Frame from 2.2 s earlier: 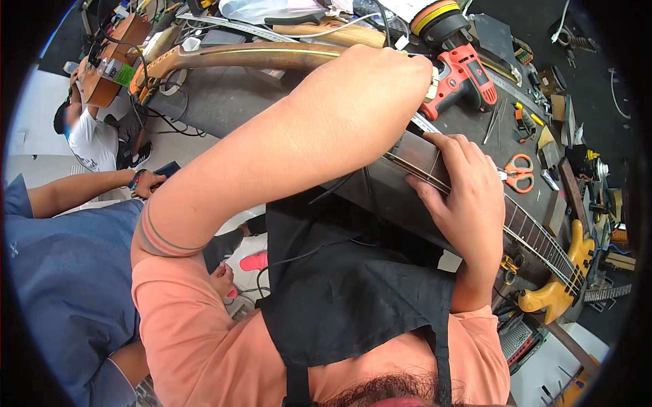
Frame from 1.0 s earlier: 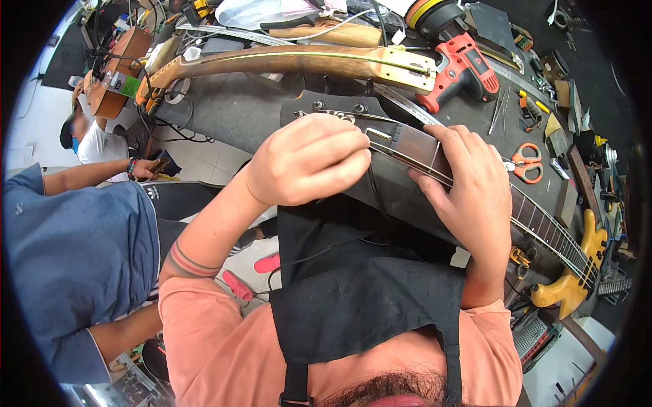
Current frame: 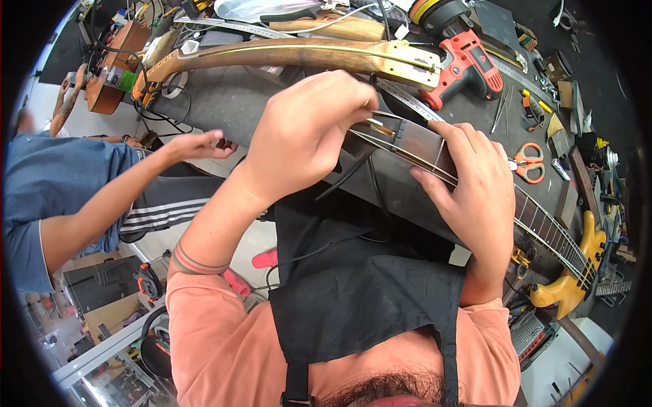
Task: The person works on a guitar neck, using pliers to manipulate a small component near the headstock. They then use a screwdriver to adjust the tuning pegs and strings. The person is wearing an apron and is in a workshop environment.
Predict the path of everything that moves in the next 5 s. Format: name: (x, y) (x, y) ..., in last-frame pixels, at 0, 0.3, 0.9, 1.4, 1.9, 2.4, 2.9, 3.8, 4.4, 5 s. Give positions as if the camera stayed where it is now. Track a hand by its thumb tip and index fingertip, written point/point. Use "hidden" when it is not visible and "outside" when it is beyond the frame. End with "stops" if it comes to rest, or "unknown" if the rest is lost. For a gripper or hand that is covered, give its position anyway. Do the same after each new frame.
left hand: (358, 112)/(372, 102) (388, 92)/(404, 76) (387, 83)/(399, 74) (388, 88)/(397, 77) (354, 145)/(364, 141) (356, 152)/(369, 142) (348, 154)/(368, 143) (349, 147)/(360, 141) (384, 81)/(381, 66) (384, 74)/(384, 71)
right hand: (423, 172)/(441, 129) (424, 172)/(441, 127) (425, 169)/(441, 125) (425, 169)/(441, 128) (427, 169)/(442, 128) (424, 171)/(441, 131) (388, 133)/(392, 114) (374, 147)/(375, 133) (426, 112)/(422, 105) (425, 113)/(420, 106)

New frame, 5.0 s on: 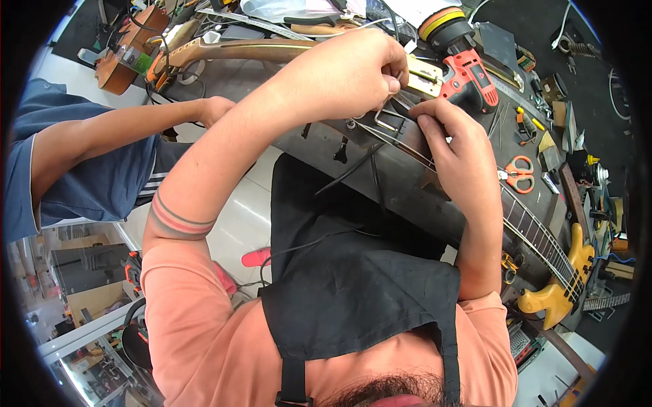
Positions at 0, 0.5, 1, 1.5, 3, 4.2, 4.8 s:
L-shaped metal hex key: (378, 118) (390, 127) stops
left hand: (392, 81)/(392, 79) (376, 118)/(384, 109) (356, 124)/(375, 111) (396, 90)/(398, 76) (362, 149)/(367, 143) (390, 78)/(389, 72) (400, 81)/(400, 74)
right hand: (425, 117)/(421, 112) (420, 121)/(418, 118) (420, 120)/(419, 119) (420, 120)/(419, 118) (418, 123)/(417, 118) (406, 163)/(423, 126) (405, 163)/(425, 133)

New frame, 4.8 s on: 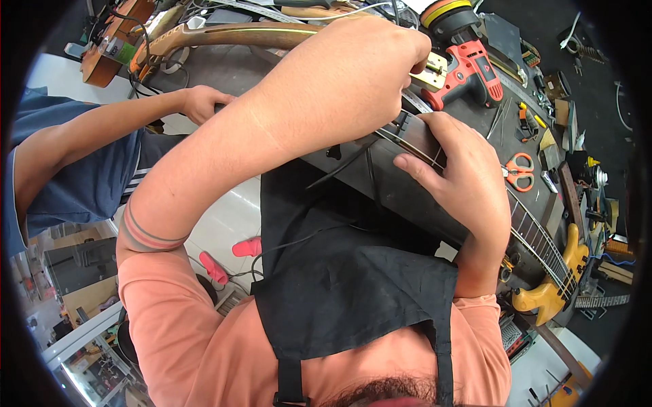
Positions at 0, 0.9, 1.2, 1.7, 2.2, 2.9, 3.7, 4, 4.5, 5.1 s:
left hand: (404, 71)/(403, 63) (401, 84)/(400, 75) (368, 132)/(382, 123) (364, 144)/(376, 133) (373, 141)/(380, 127) (407, 86)/(402, 77) (401, 96)/(397, 88) (368, 145)/(373, 138) (365, 130)/(379, 121) (387, 91)/(384, 87)

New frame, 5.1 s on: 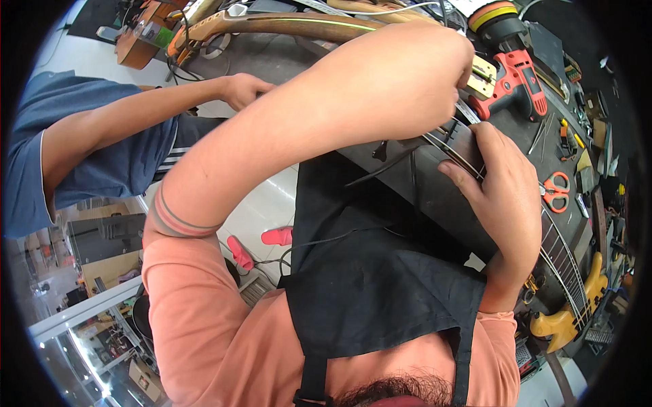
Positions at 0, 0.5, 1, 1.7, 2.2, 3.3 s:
left hand: (437, 94)/(434, 89) (442, 85)/(431, 84) (445, 104)/(447, 96) (416, 125)/(437, 121) (425, 101)/(438, 94) (447, 110)/(441, 96)

